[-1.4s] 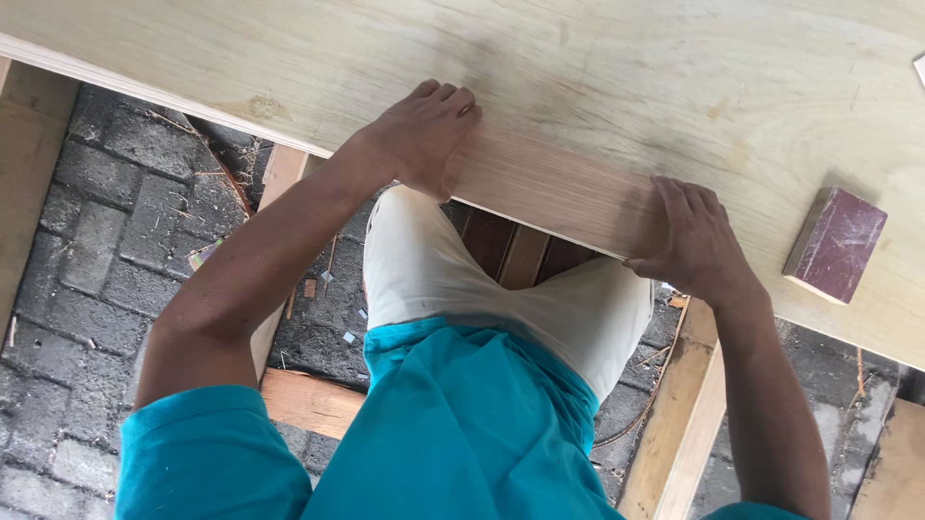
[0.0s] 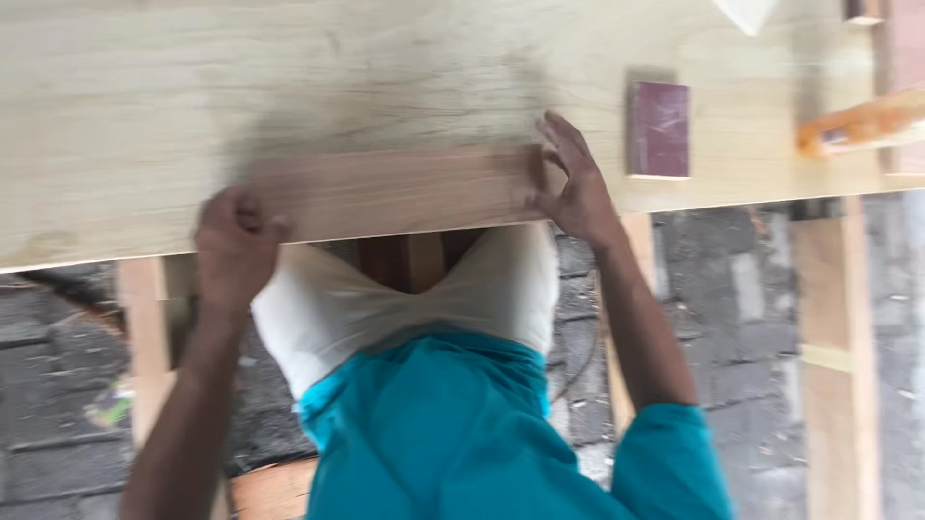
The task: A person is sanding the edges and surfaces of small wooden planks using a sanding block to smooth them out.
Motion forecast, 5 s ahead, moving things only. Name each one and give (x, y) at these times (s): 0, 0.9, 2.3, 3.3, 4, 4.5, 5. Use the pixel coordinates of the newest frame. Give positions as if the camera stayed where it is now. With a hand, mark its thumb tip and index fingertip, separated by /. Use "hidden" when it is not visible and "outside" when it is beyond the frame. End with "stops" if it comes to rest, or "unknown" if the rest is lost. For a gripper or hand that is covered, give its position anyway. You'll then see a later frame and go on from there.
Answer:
small reddish-brown wooden plank: (393, 192) (399, 195) (400, 196) (367, 169) (372, 153) stops
left hand: (284, 220)/(254, 200) (310, 234)/(263, 158) (344, 258)/(309, 174) (256, 176)/(215, 141) (446, 211)/(465, 153) (468, 213)/(477, 153) (470, 209)/(475, 150)
right hand: (525, 202)/(537, 131) (528, 211)/(530, 147) (396, 252)/(396, 172) (505, 206)/(522, 196) (509, 219)/(500, 145) (510, 211)/(501, 145) (506, 216)/(508, 136)

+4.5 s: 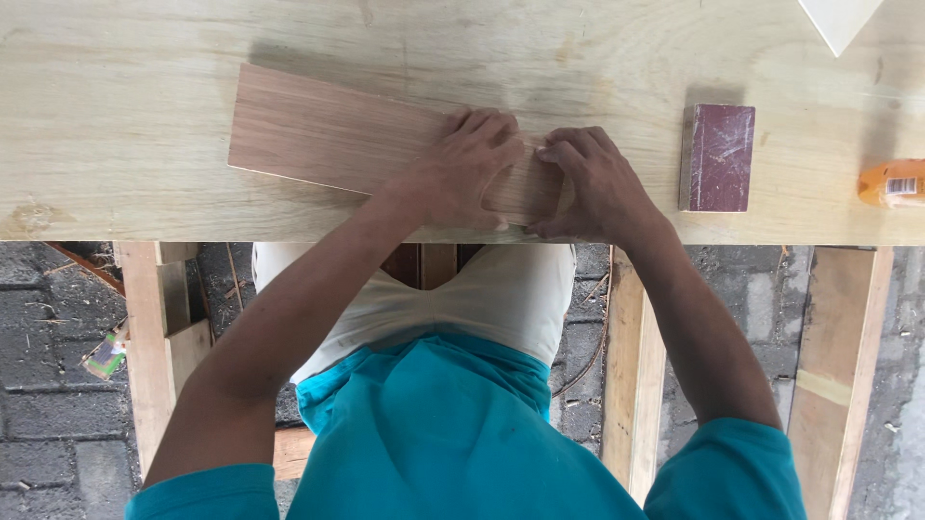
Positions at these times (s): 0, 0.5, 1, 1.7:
small reddish-brown wooden plank: (397, 147) (401, 144) (401, 135) (433, 73)
maroon sanding block: (718, 157) (718, 157) (718, 157) (693, 166)
left hand: (497, 230)/(514, 164) (498, 224)/(513, 159) (486, 248)/(525, 186) (474, 233)/(481, 188)
right hand: (541, 230)/(542, 157) (535, 234)/(551, 148) (555, 270)/(571, 239) (666, 141)/(720, 115)

